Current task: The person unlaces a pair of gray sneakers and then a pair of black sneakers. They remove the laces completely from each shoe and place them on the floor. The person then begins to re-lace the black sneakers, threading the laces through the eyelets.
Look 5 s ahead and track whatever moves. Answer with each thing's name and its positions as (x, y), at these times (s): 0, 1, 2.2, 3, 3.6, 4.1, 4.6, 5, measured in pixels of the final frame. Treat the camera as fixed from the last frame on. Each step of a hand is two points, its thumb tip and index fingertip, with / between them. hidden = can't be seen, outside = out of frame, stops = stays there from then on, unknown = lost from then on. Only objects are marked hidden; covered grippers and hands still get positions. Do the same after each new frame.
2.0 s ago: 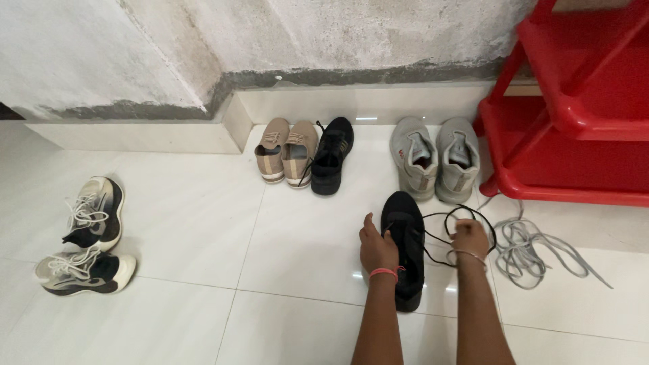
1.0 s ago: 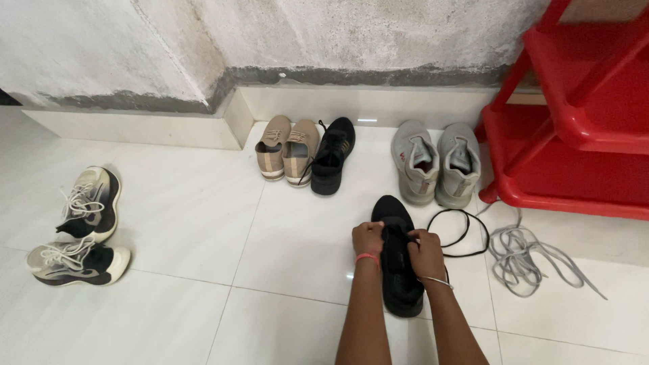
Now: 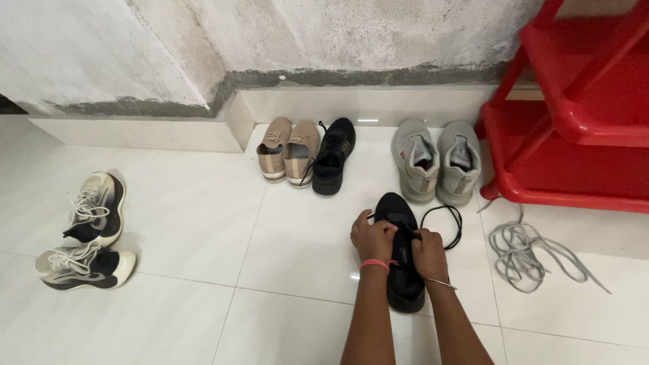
black shoelace: (439, 224) (417, 219) (404, 220) (362, 232) (339, 202) (418, 226) (340, 193) (328, 176)
left hand: (398, 230)/(394, 224) (371, 225)/(342, 225) (395, 229)/(387, 212) (383, 226)/(370, 210) (280, 190)/(282, 184) (383, 222)/(368, 210) (320, 175)/(333, 187) (300, 162)/(320, 165)

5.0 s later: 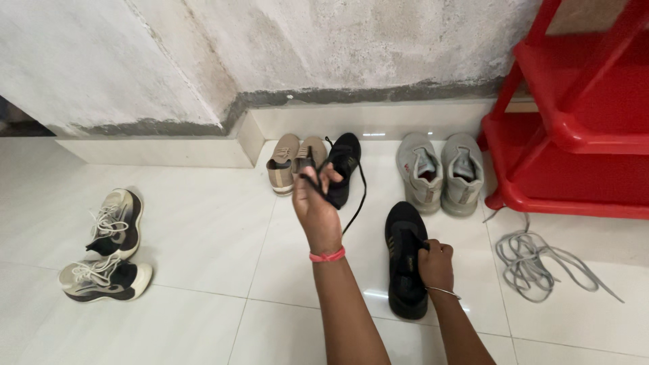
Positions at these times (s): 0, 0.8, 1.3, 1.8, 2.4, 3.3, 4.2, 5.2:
black sneaker: (407, 260) (441, 236) (441, 236) (441, 236) (418, 249) (387, 231) (365, 167) (375, 176)
black sneaker: (343, 166) (343, 166) (343, 166) (343, 166) (343, 166) (343, 166) (333, 168) (372, 250)
black shoelace: (334, 188) (446, 222) (463, 236) (474, 220) (537, 191) (523, 244) stops
left hand: (308, 175)/(327, 178) (454, 217)/(448, 169) (452, 227)/(450, 179) (476, 227)/(464, 192) (437, 268)/(414, 266) (382, 249)/(377, 221) (352, 199)/(333, 183) (375, 266)/(362, 262)
right hand: (423, 252)/(428, 243) (452, 204)/(444, 196) (451, 239)/(452, 228) (524, 201)/(512, 195) (608, 194)/(600, 185) (380, 285)/(378, 242) (375, 211)/(385, 204) (394, 266)/(397, 262)

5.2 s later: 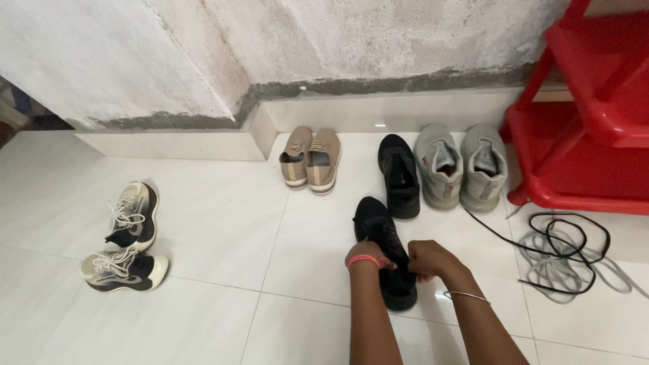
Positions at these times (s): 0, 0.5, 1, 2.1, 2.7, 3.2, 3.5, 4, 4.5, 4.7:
black sneaker: (386, 250) (414, 276) (427, 265) (426, 265) (425, 263) (427, 265) (426, 265) (427, 265) (423, 265) (420, 263)
black shoelace: (382, 233) (382, 233) (444, 241) (445, 241) (492, 183) (462, 247) (453, 250) (465, 186) (443, 251) (438, 256)
left hand: (389, 267)/(375, 261) (412, 286)/(402, 283) (428, 258)/(427, 258) (418, 243)/(422, 248) (420, 254)/(427, 251) (428, 260)/(426, 253) (426, 260)/(426, 251) (430, 261)/(425, 255) (421, 259)/(417, 254) (418, 256)/(413, 250)
right hand: (410, 268)/(413, 263) (425, 303)/(436, 297) (429, 273)/(443, 264) (435, 234)/(437, 243) (495, 178)/(480, 170) (436, 261)/(441, 258) (430, 255)/(438, 255) (466, 208)/(470, 204) (430, 262)/(431, 254) (429, 256)/(429, 252)

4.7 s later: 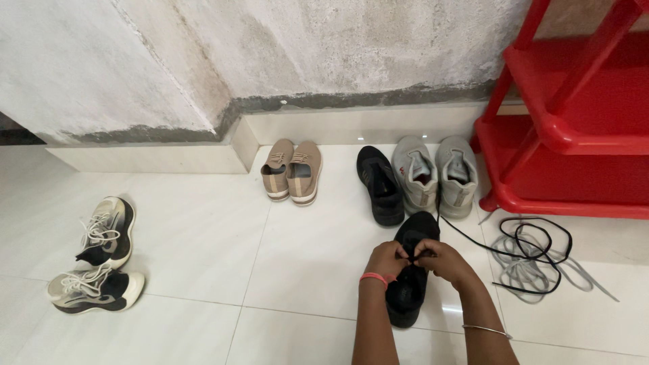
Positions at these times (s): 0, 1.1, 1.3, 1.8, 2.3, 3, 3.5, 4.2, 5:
black shoelace: (416, 255) (421, 250) (428, 249) (448, 246) (428, 262) (424, 263) (422, 259) (414, 258) (360, 241)
left hand: (408, 263)/(403, 257) (408, 264)/(403, 261) (409, 260)/(409, 260) (362, 223)/(343, 212) (413, 264)/(408, 263) (419, 265)/(419, 258) (417, 254)/(418, 240) (414, 266)/(414, 246) (396, 241)/(383, 222)
right hand: (419, 264)/(418, 259) (420, 255)/(420, 252) (437, 246)/(437, 246) (516, 213)/(525, 209) (420, 272)/(423, 258) (430, 272)/(435, 260) (428, 270)/(436, 268) (429, 272)/(434, 271) (420, 276)/(421, 261)

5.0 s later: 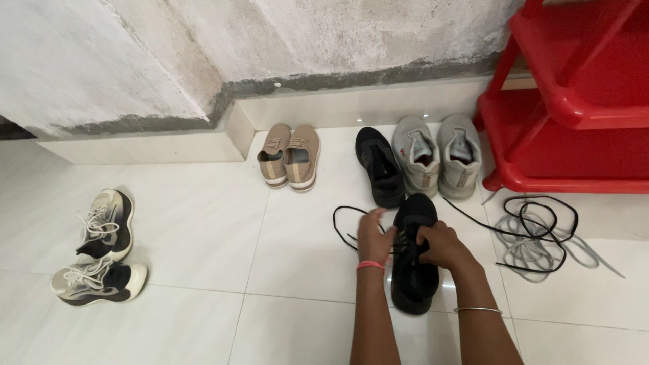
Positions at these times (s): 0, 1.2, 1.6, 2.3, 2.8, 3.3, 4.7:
black shoelace: (360, 227) (398, 237) (397, 236) (391, 229) (382, 235) (368, 233) (380, 228)
left hand: (396, 225)/(383, 207) (410, 250)/(413, 231) (409, 249)/(412, 230) (406, 231)/(403, 228) (422, 244)/(421, 237) (402, 232)/(395, 211) (406, 239)/(407, 226)
right hand: (421, 260)/(423, 244) (447, 234)/(444, 225) (431, 237)/(431, 239) (425, 255)/(437, 233) (432, 252)/(439, 236) (434, 250)/(442, 237) (435, 229)/(435, 225)

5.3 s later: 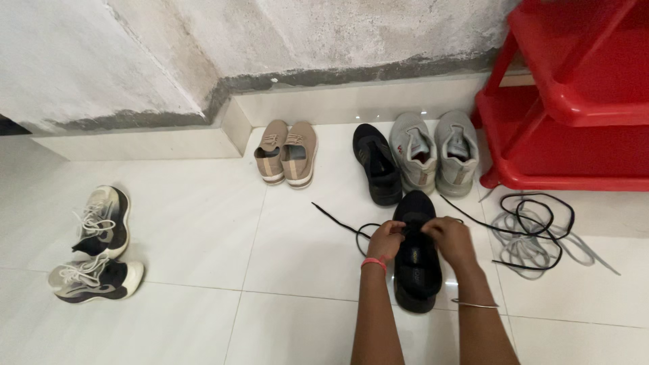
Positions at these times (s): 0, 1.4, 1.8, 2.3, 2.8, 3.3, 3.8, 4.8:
black shoelace: (398, 227) (430, 228) (422, 227) (397, 233) (418, 228) (381, 227) (367, 231) (356, 221)
left hand: (401, 236)/(404, 225) (416, 230)/(413, 228) (402, 222)/(397, 212) (362, 212)/(365, 214) (404, 223)/(402, 223) (418, 235)/(412, 225) (322, 211)/(325, 213) (383, 214)/(362, 198)
right hand: (429, 227)/(427, 226) (427, 239)/(441, 216) (423, 252)/(432, 229) (426, 250)/(433, 233) (425, 251)/(433, 231) (421, 252)/(433, 229) (422, 251)/(431, 234) (413, 239)/(413, 230)

